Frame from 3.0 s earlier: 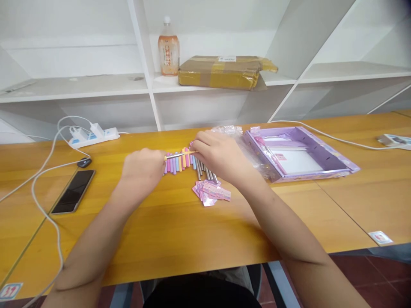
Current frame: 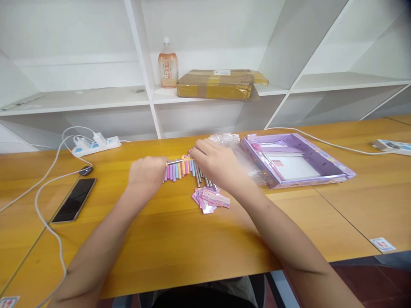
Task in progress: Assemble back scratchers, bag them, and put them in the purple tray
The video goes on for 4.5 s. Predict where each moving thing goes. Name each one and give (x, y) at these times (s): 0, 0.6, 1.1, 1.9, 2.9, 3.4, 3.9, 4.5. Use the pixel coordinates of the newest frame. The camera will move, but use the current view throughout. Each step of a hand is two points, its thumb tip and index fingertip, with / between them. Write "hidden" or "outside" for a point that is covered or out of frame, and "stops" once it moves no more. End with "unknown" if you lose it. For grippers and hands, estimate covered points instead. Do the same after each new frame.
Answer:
yellow telescopic back scratcher: (173, 162) (182, 139) (190, 133) (187, 135) (175, 161) (173, 155) (162, 154) (163, 156)
left hand: (159, 168)/(160, 173) (131, 152)/(132, 156) (107, 146)/(106, 152) (108, 147)/(108, 151) (165, 166)/(164, 171) (166, 162)/(164, 168) (160, 157)/(157, 154) (163, 158)/(162, 154)
right hand: (199, 154)/(196, 162) (239, 124)/(235, 132) (278, 120)/(281, 119) (274, 123)/(273, 125) (199, 151)/(194, 162) (213, 162)/(214, 151) unknown

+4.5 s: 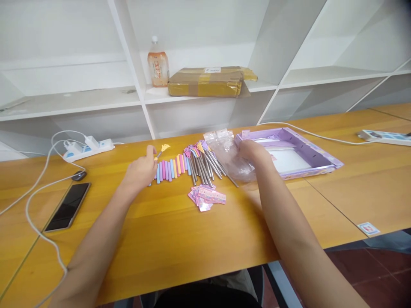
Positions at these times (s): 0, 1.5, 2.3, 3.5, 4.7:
yellow telescopic back scratcher: (157, 157) (215, 128) (183, 150) (145, 142) (156, 144)
clear plastic sleeve bag: (234, 157) (126, 125) (120, 130) (139, 139) (149, 139)
left hand: (157, 159)/(156, 155) (169, 149)/(167, 153) (158, 141)/(155, 144) (175, 152)/(175, 156) (175, 157)/(178, 164)
right hand: (238, 157)/(239, 151) (206, 123)/(203, 135) (182, 154)/(191, 163) (173, 176)/(178, 153) (179, 158)/(181, 159)

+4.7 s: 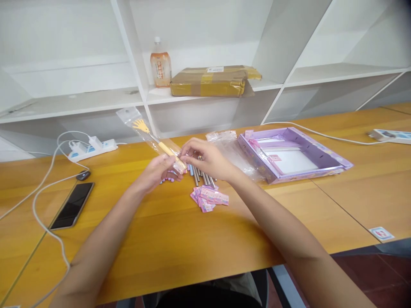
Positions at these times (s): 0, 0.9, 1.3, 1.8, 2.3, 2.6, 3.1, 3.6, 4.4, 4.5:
yellow telescopic back scratcher: (159, 144) (160, 142) (162, 144) (166, 192) (168, 196) (169, 198) (176, 204) (184, 211) (189, 218) (189, 218)
clear plastic sleeve bag: (152, 139) (154, 134) (156, 134) (165, 188) (169, 198) (170, 200) (177, 199) (186, 207) (190, 213) (190, 213)
pink label card: hidden hidden hidden hidden hidden hidden (200, 189) (191, 166) (184, 160) (184, 160)
left hand: (178, 157)/(180, 164) (183, 170)/(187, 156) (181, 172)/(185, 159) (153, 150)/(155, 147) (160, 152)/(161, 152) (158, 160)/(162, 152) (168, 156)/(163, 153) (178, 159)/(177, 158) (186, 170)/(184, 162) (186, 170)/(184, 161)
right hand: (182, 158)/(183, 159) (180, 162)/(185, 166) (181, 169)/(186, 171) (179, 225)/(184, 218) (207, 196)/(205, 186) (208, 200)/(204, 187) (202, 193)/(204, 190) (196, 166)/(197, 166) (189, 155)/(190, 154) (190, 155)/(190, 155)

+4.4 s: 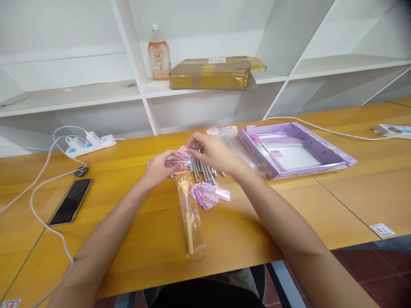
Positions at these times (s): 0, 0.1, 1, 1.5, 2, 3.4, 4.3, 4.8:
yellow telescopic back scratcher: (187, 215) (188, 215) (188, 214) (188, 215) (189, 215) (190, 215) (189, 210) (186, 200)
clear plastic sleeve bag: (189, 210) (189, 210) (189, 210) (191, 212) (192, 213) (193, 214) (191, 208) (188, 198)
pink label card: (183, 156) (183, 156) (184, 159) (183, 161) (183, 161) (184, 163) (181, 160) (173, 156)
left hand: (185, 166)/(183, 158) (185, 166)/(183, 157) (183, 157)/(182, 156) (183, 159)/(181, 158) (182, 156)/(179, 158) (182, 158)/(180, 158) (188, 168)/(183, 162) (178, 159)/(176, 156)
right hand: (188, 151)/(189, 150) (189, 151)/(190, 150) (189, 155)/(186, 154) (187, 154)/(185, 153) (184, 154)/(184, 153) (184, 156)/(184, 157) (184, 160)/(184, 156) (181, 183)/(190, 178)

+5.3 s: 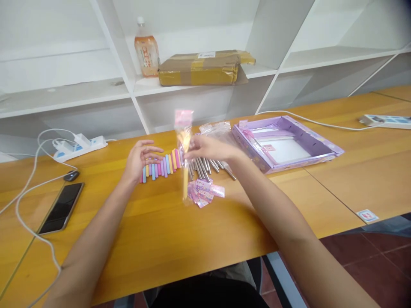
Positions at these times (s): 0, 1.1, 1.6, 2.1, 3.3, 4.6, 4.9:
yellow telescopic back scratcher: (186, 164) hidden hidden hidden (253, 149) stops
clear plastic sleeve bag: (186, 159) hidden hidden (250, 144) (252, 148) stops
pink handle grip: (141, 175) (141, 175) (141, 175) (141, 175) (138, 173) (151, 147) (151, 148)
left hand: (148, 146)/(153, 144) (148, 147)/(152, 147) (145, 149)/(146, 146) (144, 170)/(137, 175) (145, 166)/(139, 180) (155, 151)/(162, 145) (155, 152)/(163, 144)

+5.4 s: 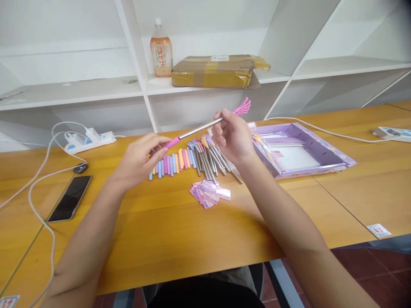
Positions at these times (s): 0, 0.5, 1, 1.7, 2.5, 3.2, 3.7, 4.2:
pink handle grip: (168, 145) (165, 143) (168, 146) (172, 149) (170, 149) (158, 149) (161, 151) (162, 152)
metal rod with pink claw: (215, 122) (217, 121) (218, 122) (214, 127) (204, 129) (191, 137) (192, 141) (190, 144)
left hand: (167, 149)/(174, 144) (167, 146)/(173, 141) (169, 148)/(173, 145) (172, 151)/(176, 149) (172, 151)/(176, 150) (165, 150)/(166, 149) (165, 152)/(168, 152) (167, 154)/(170, 155)
right hand: (223, 105)/(214, 119) (225, 104)/(213, 120) (229, 106)/(210, 122) (216, 114)/(198, 134) (227, 110)/(202, 110) (208, 133)/(199, 134) (206, 137)/(199, 140) (200, 142)/(193, 145)

